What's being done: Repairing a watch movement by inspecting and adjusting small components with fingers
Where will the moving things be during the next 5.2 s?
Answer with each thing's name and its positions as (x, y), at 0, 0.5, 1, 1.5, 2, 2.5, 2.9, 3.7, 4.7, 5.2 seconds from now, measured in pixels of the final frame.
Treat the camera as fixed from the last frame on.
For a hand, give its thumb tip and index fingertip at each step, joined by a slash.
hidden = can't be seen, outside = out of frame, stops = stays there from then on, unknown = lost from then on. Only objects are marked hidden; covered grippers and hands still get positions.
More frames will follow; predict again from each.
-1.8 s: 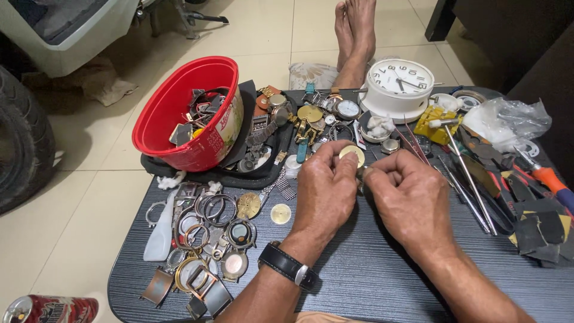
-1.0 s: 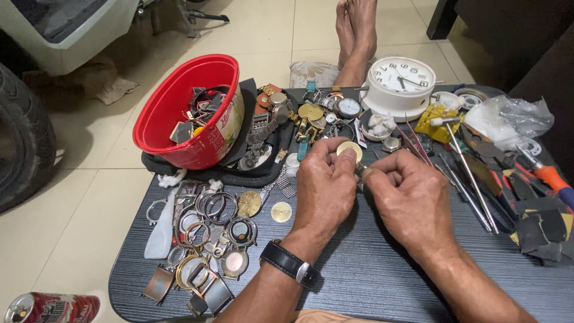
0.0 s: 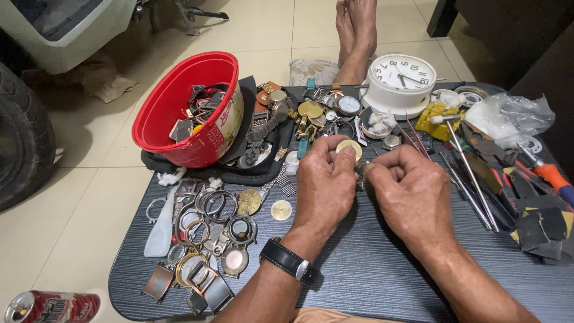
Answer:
round gold watch dial: (350, 150) (350, 151) (353, 151) (371, 150) (368, 154) (355, 151) stops
left hand: (347, 151)/(346, 141) (347, 152)/(346, 142) (349, 151)/(349, 142) (361, 155)/(365, 155) (362, 154)/(364, 158) (354, 149)/(352, 149) stops
right hand: (373, 172)/(372, 171) (374, 172)/(374, 172) (374, 172)/(371, 171) (380, 159)/(383, 153) (381, 157)/(386, 148) (382, 158)/(385, 155) (375, 168)/(374, 165) (376, 171)/(374, 167) (375, 175)/(373, 171) (373, 177)/(371, 172)

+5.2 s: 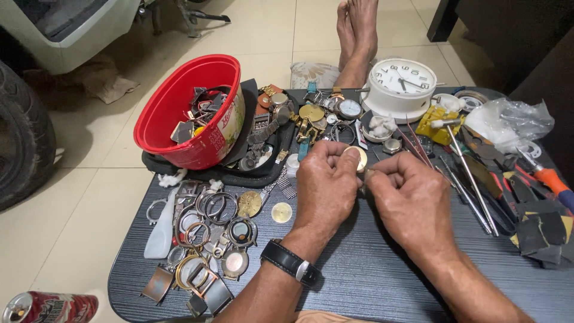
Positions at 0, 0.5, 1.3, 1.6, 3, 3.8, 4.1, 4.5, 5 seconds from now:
right hand: (373, 180)/(372, 175) (374, 179)/(372, 175) (375, 161)/(380, 157) (381, 161)/(388, 153) (372, 177)/(368, 173) stops

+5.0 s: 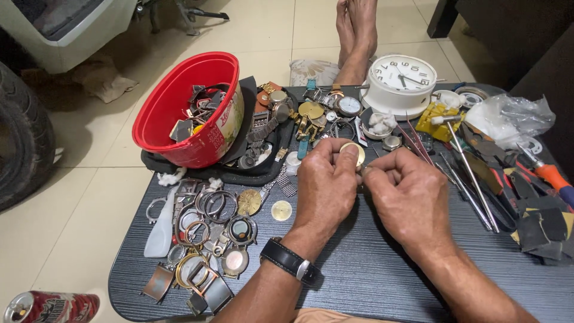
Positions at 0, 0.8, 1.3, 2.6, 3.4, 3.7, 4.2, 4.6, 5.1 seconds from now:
left hand: (348, 150)/(352, 148) (349, 149)/(353, 148) (349, 149)/(354, 148) (352, 150)/(355, 150) (357, 152)/(357, 151) (364, 155)/(365, 158) (352, 152)/(352, 146) stops
right hand: (373, 176)/(371, 172) (374, 173)/(370, 168) (374, 173)/(371, 169) (370, 172)/(368, 176) (381, 162)/(381, 159) (375, 163)/(380, 153) (375, 166)/(374, 164) (368, 175)/(366, 180) (370, 175)/(369, 179)

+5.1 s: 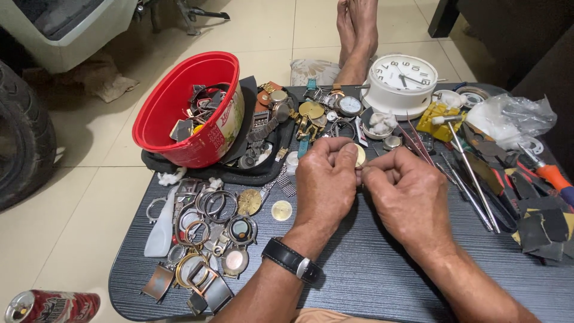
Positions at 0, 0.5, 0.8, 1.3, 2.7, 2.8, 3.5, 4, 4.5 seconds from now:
right hand: (372, 174)/(370, 179) (372, 174)/(369, 180) (373, 174)/(369, 178) (372, 173)/(370, 175) (368, 164)/(380, 155) (375, 160)/(386, 152) (376, 174)/(374, 171) (376, 161)/(378, 158) (377, 173)/(375, 169)

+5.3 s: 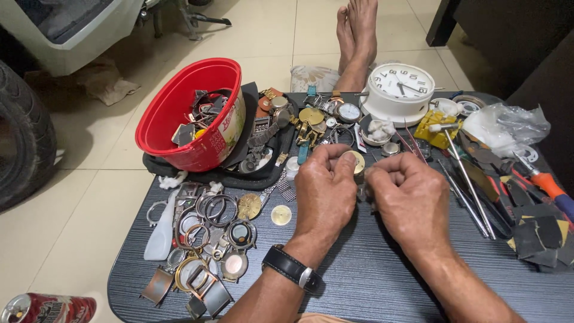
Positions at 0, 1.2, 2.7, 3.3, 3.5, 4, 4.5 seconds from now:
round gold watch dial: (355, 161) (367, 164) (358, 163) (359, 162) (357, 161) stops
left hand: (346, 158)/(347, 151) (359, 163)/(351, 156) (350, 160)/(349, 155) (353, 160)/(351, 156) (352, 159)/(350, 155) (351, 159)/(349, 156) (347, 156)/(338, 145)
right hand: (373, 176)/(371, 175) (381, 168)/(383, 164) (372, 184)/(370, 180) (374, 180)/(372, 177) (374, 182)/(369, 177) (373, 182)/(369, 178) (373, 176)/(373, 170)

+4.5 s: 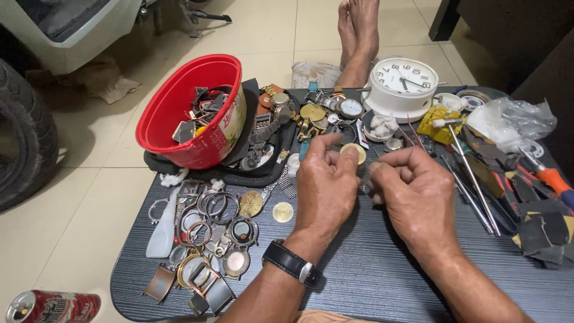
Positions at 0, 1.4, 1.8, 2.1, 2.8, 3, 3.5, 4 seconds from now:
left hand: (348, 152)/(339, 141) (350, 156)/(350, 146) (350, 156)/(350, 147) (355, 156)/(347, 144) (354, 154)/(348, 152) (352, 154)/(348, 152) (354, 153)/(352, 154) (354, 154)/(352, 154)
right hand: (374, 171)/(374, 166) (372, 179)/(367, 176) (377, 169)/(373, 164) (370, 173)/(369, 167) (372, 174)/(371, 172) (371, 176)/(368, 172) (373, 171)/(372, 168) (376, 169)/(374, 166)

